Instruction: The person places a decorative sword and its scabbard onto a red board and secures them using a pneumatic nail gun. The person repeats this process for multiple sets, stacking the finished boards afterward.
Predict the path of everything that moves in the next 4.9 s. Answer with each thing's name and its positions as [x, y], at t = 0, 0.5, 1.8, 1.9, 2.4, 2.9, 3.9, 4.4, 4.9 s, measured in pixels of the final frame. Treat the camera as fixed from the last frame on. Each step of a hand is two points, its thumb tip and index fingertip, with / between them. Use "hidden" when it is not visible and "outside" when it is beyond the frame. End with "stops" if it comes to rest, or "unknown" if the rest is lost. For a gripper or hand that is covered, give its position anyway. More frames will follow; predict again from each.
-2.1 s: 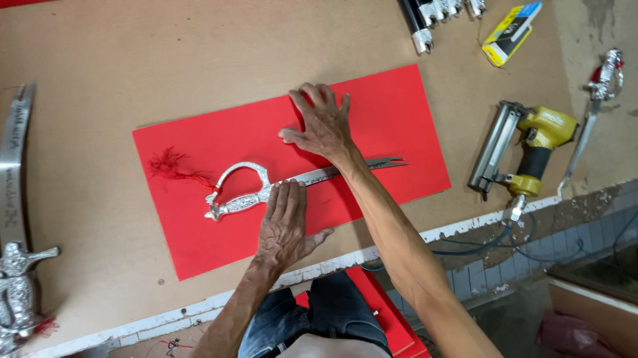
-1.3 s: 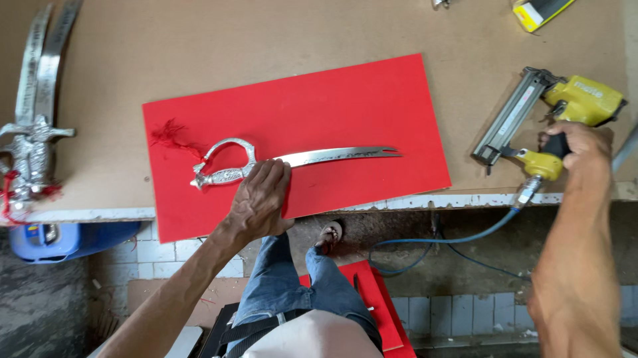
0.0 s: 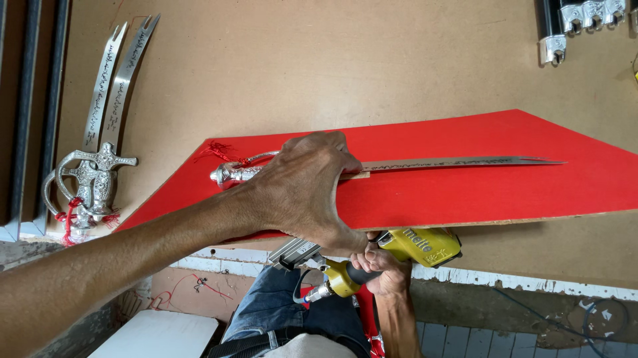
red board: [384, 177] [384, 181] [375, 180] [353, 176] [339, 186] [273, 169] [234, 205] stops
silver sword with red tassel: [369, 166] [374, 170] [368, 175] [354, 175] [322, 178] [290, 146] [240, 189] stops
yellow pneumatic nail gun: [374, 259] [362, 260] [442, 254] [502, 234] [590, 192] stops
black scabbard with silver ends: [547, 14] [547, 14] [547, 14] [547, 14] [547, 14] [547, 14] [274, 221] [249, 251] [245, 243]
left hand: [354, 247]/[347, 174] [359, 246]/[348, 175] [354, 241]/[342, 175] [332, 236]/[330, 172] [289, 212]/[304, 153] [270, 128]/[259, 101] [272, 194]/[270, 188] [253, 228]/[236, 226] [262, 235]/[247, 214]
right hand: [373, 257]/[367, 234] [371, 264]/[373, 270] [447, 243]/[443, 239] [516, 210]/[518, 218] [442, 276]/[440, 276] [441, 227]/[441, 219] [375, 247]/[382, 225] [335, 226]/[350, 209] [351, 225]/[360, 200]

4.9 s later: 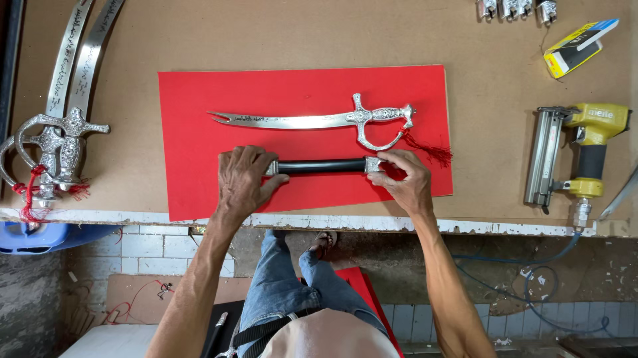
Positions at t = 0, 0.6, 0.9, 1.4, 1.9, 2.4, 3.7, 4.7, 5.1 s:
red board: [307, 139] [307, 139] [307, 139] [307, 139] [307, 139] [307, 139] [307, 139] [307, 139] [272, 115]
black scabbard with silver ends: [304, 166] [312, 167] [457, 191] [335, 192] [257, 170] [253, 170] [252, 158] [255, 137] [257, 137]
left hand: [286, 181]/[272, 159] [324, 200]/[317, 182] [318, 260]/[314, 218] [338, 283]/[325, 220] [253, 184]/[260, 158] [257, 186]/[250, 167] [260, 183]/[253, 156] [317, 196]/[306, 154] [315, 198]/[309, 156]
right hand: [370, 177]/[381, 155] [350, 207]/[345, 188] [458, 217]/[441, 196] [350, 228]/[358, 215] [353, 190]/[360, 163] [346, 172]/[360, 179] [364, 173]/[375, 149] [362, 162]/[372, 133] [314, 88]/[320, 47]

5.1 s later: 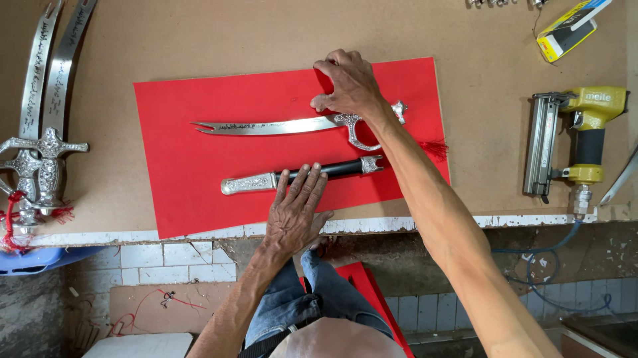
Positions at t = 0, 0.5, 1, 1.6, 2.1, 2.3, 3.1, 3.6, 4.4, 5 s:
red board: [294, 144] [297, 142] [323, 146] [315, 140] [350, 154] [382, 168] [388, 181] [386, 183] [392, 196] [402, 190]
yellow pneumatic nail gun: [576, 137] [576, 137] [590, 150] [488, 284] [462, 284] [405, 261] [345, 258] [331, 262] [385, 259] [382, 250]
black scabbard with silver ends: [302, 175] [300, 175] [310, 175] [300, 171] [328, 154] [358, 163] [373, 176] [373, 179] [377, 183] [379, 175]
left hand: [332, 214]/[323, 174] [328, 221]/[321, 178] [314, 197]/[326, 173] [313, 194]/[320, 170] [331, 203]/[337, 155] [355, 214]/[347, 177] [373, 242]/[341, 195] [376, 243]/[343, 200] [368, 243]/[363, 191] [368, 229]/[376, 170]
right hand: [317, 107]/[319, 67] [486, 89]/[524, 61] [566, 163]/[567, 163] [479, 293]/[479, 271] [451, 300]/[443, 271] [400, 278]/[397, 245] [356, 262]/[358, 264] [344, 268]/[350, 272] [391, 265]/[395, 244] [391, 258]/[393, 237]

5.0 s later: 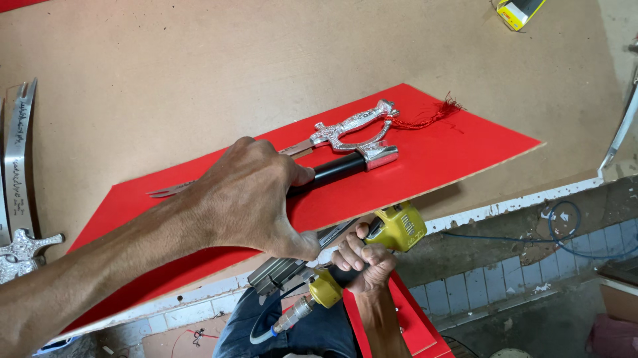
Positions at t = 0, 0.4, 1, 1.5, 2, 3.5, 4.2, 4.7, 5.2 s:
red board: [294, 197] [278, 206] [264, 210] [340, 155] [359, 167] [247, 200] [270, 230] [517, 350] outside
yellow pneumatic nail gun: [344, 257] [413, 278] [466, 309] [387, 282] [350, 312] [548, 155] stops
black scabbard with silver ends: [304, 181] [295, 214] [293, 230] [368, 154] [382, 163] [262, 225] [269, 266] outside outside
left hand: [309, 244]/[304, 177] [334, 248]/[307, 202] [280, 261]/[290, 247] [361, 270]/[344, 190] [355, 303]/[342, 219] [266, 270]/[251, 218] [298, 278]/[295, 260] outside outside
right hand: [367, 257]/[362, 234] [433, 283]/[425, 263] [475, 321]/[463, 295] [404, 285]/[388, 259] [369, 301]/[376, 299] [436, 161]/[444, 143] [412, 234]/[408, 224] outside outside

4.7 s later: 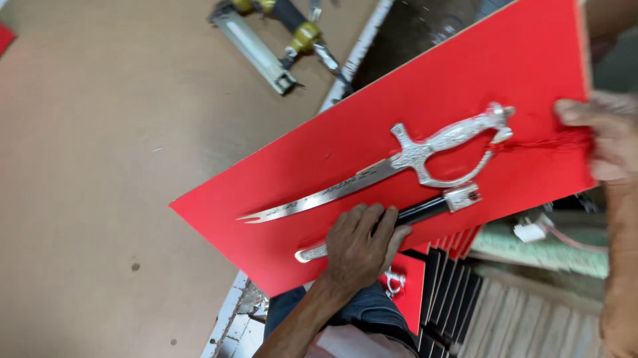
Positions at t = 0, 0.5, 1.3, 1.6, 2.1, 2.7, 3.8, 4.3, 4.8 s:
red board: [409, 169] [526, 235] [388, 286] [382, 276] hidden hidden outside stops
black scabbard with silver ends: [394, 221] outside stops
left hand: [397, 229]/[384, 206] [498, 222]/[495, 203] [311, 257]/[307, 248] [326, 256]/[324, 243] [303, 291]/[298, 271] outside outside outside outside
right hand: [555, 126]/[541, 113] outside [427, 297]/[428, 297] [428, 286]/[430, 282] [404, 185]/[406, 166] [65, 77]/[31, 15] unknown

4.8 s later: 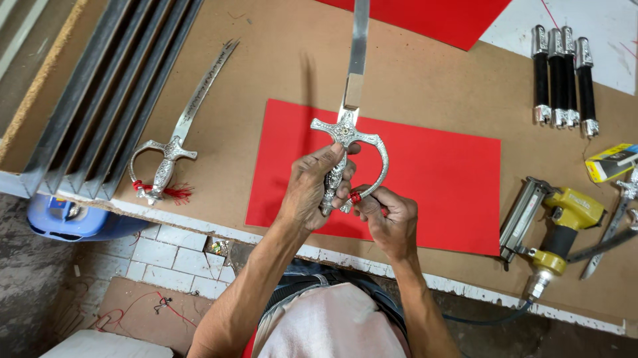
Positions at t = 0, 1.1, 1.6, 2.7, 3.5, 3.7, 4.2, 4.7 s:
silver sword with red tassel: [352, 94] [385, 173] [383, 179] [366, 192] [373, 175] [363, 173] [358, 167] [354, 163]
left hand: [333, 143]/[352, 147] [342, 167]/[359, 155] [334, 169]/[353, 160] [398, 209]/[395, 208] [321, 171]/[325, 152] [341, 191]/[340, 158] [354, 203]/[353, 168] [354, 198]/[350, 164]
right hand: [360, 199]/[355, 198] [443, 219]/[458, 200] [420, 201]/[425, 201] [404, 217]/[412, 218] [418, 210]/[426, 197] [412, 208]/[422, 193] [416, 205]/[425, 189] [414, 201]/[425, 185]

